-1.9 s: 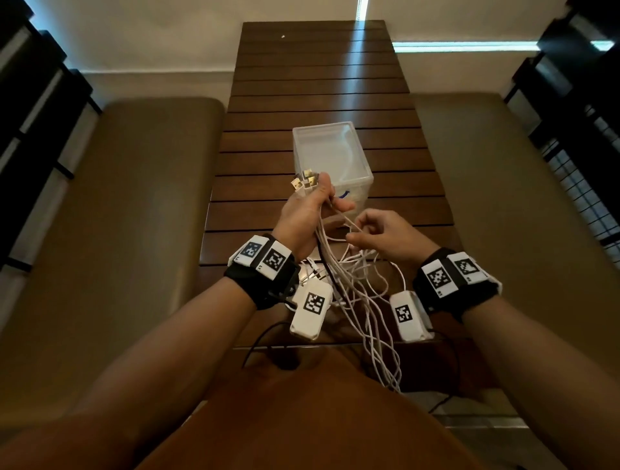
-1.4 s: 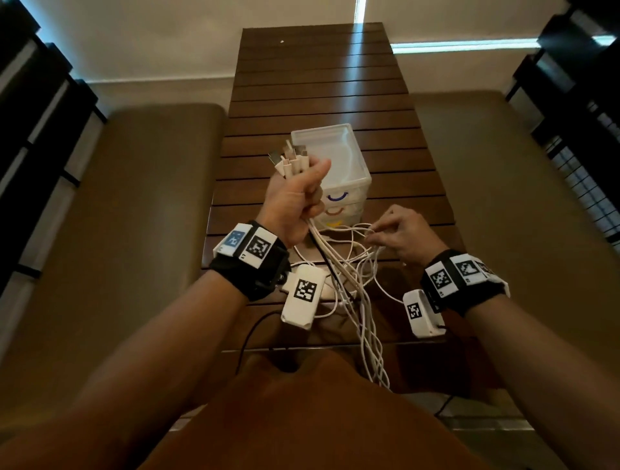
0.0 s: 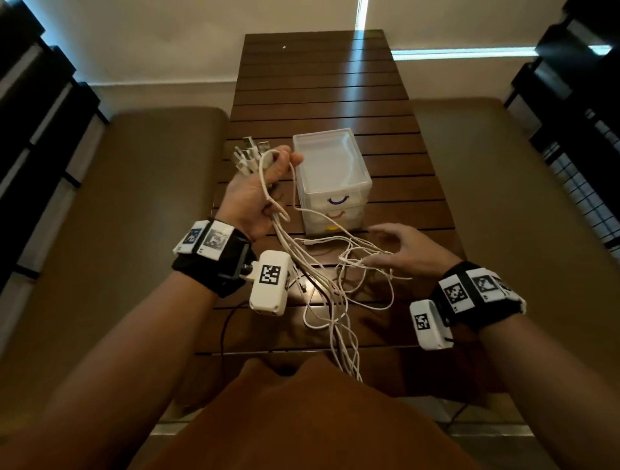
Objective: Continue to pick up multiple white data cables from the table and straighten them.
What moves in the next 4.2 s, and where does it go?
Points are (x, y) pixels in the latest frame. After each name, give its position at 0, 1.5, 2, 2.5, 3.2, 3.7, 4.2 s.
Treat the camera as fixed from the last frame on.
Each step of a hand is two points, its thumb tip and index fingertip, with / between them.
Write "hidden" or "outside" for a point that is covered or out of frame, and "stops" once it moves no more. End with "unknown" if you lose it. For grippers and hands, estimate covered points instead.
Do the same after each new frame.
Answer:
bundle of white data cables: (289, 244) (331, 270) (287, 252) (317, 244) (376, 288) (433, 328) (457, 336)
white data cable: (315, 213) (356, 248) (304, 194) (360, 160) (494, 290) (493, 378) (469, 388)
left hand: (285, 155)/(290, 156) (355, 205)/(354, 215) (287, 170)/(298, 173) (338, 149)/(350, 152) (444, 251)/(453, 250) (513, 313)/(512, 326) (532, 297)/(532, 318)
right hand: (362, 262)/(362, 226) (348, 220)/(338, 206) (401, 266)/(401, 268) (360, 227)/(355, 189) (510, 297)/(498, 297) (547, 435)/(551, 429) (469, 399)/(472, 401)

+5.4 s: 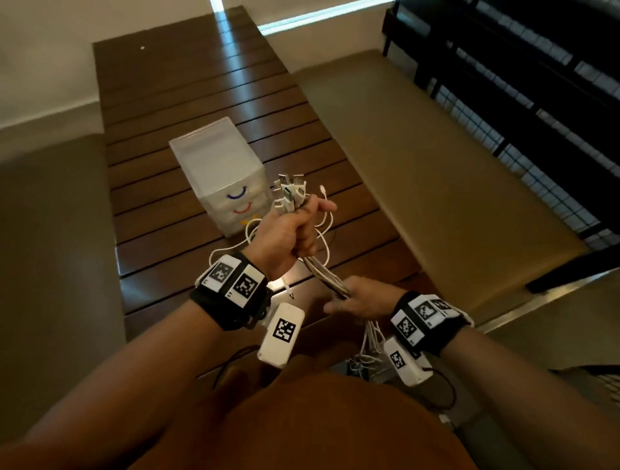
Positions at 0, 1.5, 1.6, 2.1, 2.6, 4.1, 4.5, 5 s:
bundle of white data cables: (320, 271) (223, 324) (219, 326) (223, 312) (235, 295) (282, 279) (273, 288) (301, 285)
white data cable: hidden (249, 250) (249, 243) (253, 228) (257, 219) (316, 192) (345, 231) (346, 294)
left hand: (312, 198)/(330, 210) (200, 254)/(192, 270) (189, 257)/(181, 280) (192, 247)/(206, 251) (205, 228)/(219, 232) (280, 219)/(289, 231) (267, 223)/(269, 233) (314, 222)/(320, 225)
right hand: (324, 312)/(339, 314) (244, 243)/(230, 241) (265, 257)/(247, 255) (225, 235)/(230, 239) (219, 253)/(238, 261) (264, 175)/(265, 164) (332, 186)/(314, 200) (319, 264)/(323, 280)

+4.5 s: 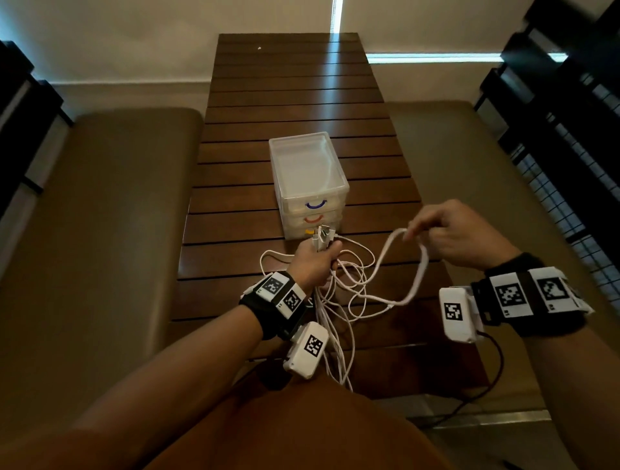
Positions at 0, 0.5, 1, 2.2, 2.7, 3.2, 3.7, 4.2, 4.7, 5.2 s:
bundle of white data cables: (326, 305) (356, 313) (403, 343) (406, 339) (437, 363) (414, 333) (409, 345) (385, 332) (362, 326) (305, 313)
white data cable: (418, 276) (402, 339) (413, 346) (428, 393) hidden hidden hidden hidden hidden hidden
left hand: (339, 242)/(339, 252) (387, 256)/(393, 262) (457, 291)/(451, 315) (450, 279)/(456, 296) (477, 298)/(469, 323) (462, 260)/(466, 280) (457, 297)/(456, 310) (397, 279)/(408, 255) (375, 264)/(380, 266) (318, 232)/(309, 245)
right hand: (420, 229)/(401, 238) (385, 300)/(383, 317) (415, 362)/(415, 358) (473, 384)/(467, 392) (474, 358)/(465, 352) (400, 373)/(404, 383) (470, 251)/(444, 239) (383, 222)/(372, 213) (362, 219)/(341, 230) (369, 210)/(364, 221)

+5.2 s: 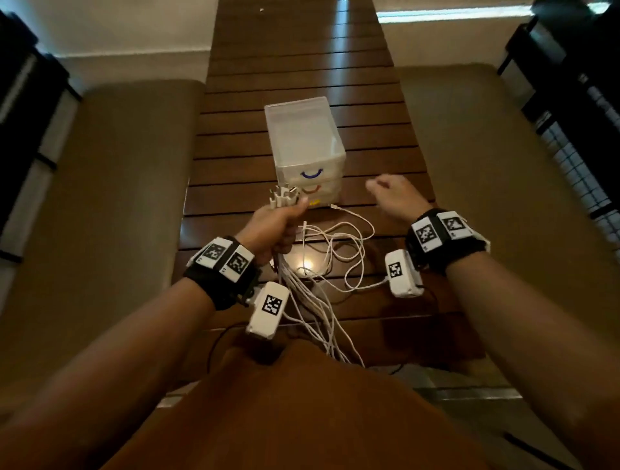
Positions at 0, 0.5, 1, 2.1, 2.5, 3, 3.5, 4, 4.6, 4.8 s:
bundle of white data cables: (295, 281) (285, 296) (303, 273) (293, 260) (304, 279) (289, 271) (292, 258) (313, 257) (309, 249) (308, 255)
white data cable: (356, 242) (356, 247) (341, 211) (317, 210) (336, 166) (308, 211) (361, 195) (409, 189) (382, 180) (379, 176)
left hand: (309, 200)/(299, 213) (267, 210)/(261, 242) (305, 198)/(306, 206) (303, 183)/(314, 175) (331, 209)/(333, 214) (298, 182)/(306, 189) (301, 172)/(312, 164) (345, 197)/(338, 181) (317, 183)/(313, 177) (327, 193)/(328, 192)
right hand: (365, 178)/(361, 191) (381, 229)/(384, 233) (347, 206)/(343, 202) (332, 190)/(323, 188) (365, 124)/(367, 103) (339, 226)/(341, 232) (337, 209)/(334, 201) (343, 180)/(345, 175) (348, 185)/(355, 183) (360, 175)/(362, 176)

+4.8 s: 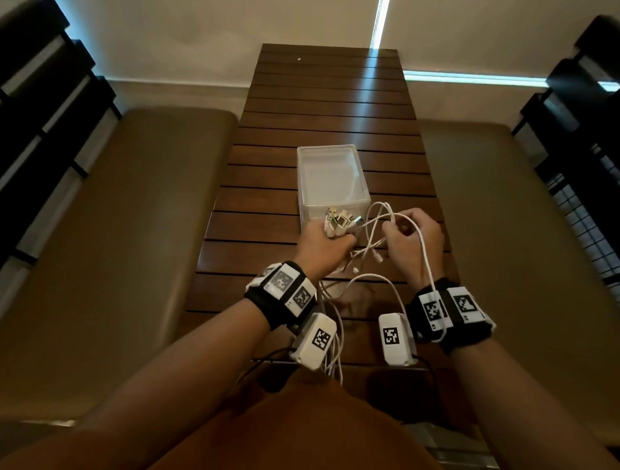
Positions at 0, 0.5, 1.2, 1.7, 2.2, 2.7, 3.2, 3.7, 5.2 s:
bundle of white data cables: (327, 296) (319, 296) (318, 292) (315, 286) (315, 289) (332, 299) (328, 312) (327, 320) (441, 359)
white data cable: (417, 237) (389, 262) (419, 255) (392, 254) (400, 250) (410, 260) (402, 296) (448, 291) (488, 383)
left hand: (352, 237)/(354, 237) (342, 231)/(338, 235) (351, 234)/(347, 234) (326, 216)/(333, 224) (346, 227)/(344, 230) (376, 249)/(377, 247) (362, 256)/(370, 246) (367, 270)/(365, 268) (504, 287)/(497, 322)
right hand: (386, 224)/(388, 225) (370, 242)/(362, 242) (373, 230)/(378, 236) (408, 254)/(410, 255) (381, 227)/(375, 231) (393, 207)/(380, 212) (391, 241)/(390, 205) (454, 232)/(472, 195) (491, 400)/(489, 406)

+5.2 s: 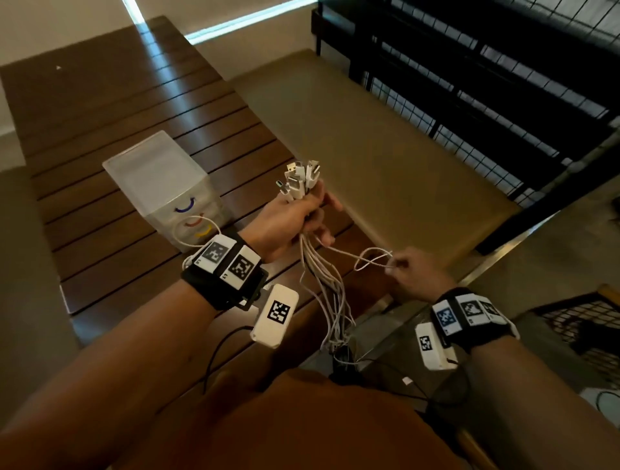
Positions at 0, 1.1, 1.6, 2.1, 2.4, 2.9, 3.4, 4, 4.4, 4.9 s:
bundle of white data cables: (318, 266) (315, 290) (279, 288) (195, 343) (146, 392) (139, 399) (139, 383) (185, 307) (191, 276) (252, 283)
white data cable: (197, 231) (197, 231) (197, 231) (197, 231) (197, 231) (155, 290) (131, 289) (173, 271) (239, 225) (306, 227)
left hand: (324, 182)/(337, 211) (323, 243)/(320, 244) (270, 239)/(273, 239) (177, 276)/(175, 281) (82, 337)/(101, 341) (84, 345)/(101, 349) (115, 335)/(98, 339) (149, 231)/(169, 247) (131, 179)/(142, 211) (262, 209)/(273, 204)
right hand: (386, 268)/(387, 273) (280, 191)/(279, 214) (210, 196)/(232, 225) (87, 232)/(86, 252) (161, 329)/(145, 329) (170, 352)/(151, 359) (121, 327)/(94, 332) (155, 246)/(177, 253) (250, 222)/(263, 233) (290, 166)/(298, 192)

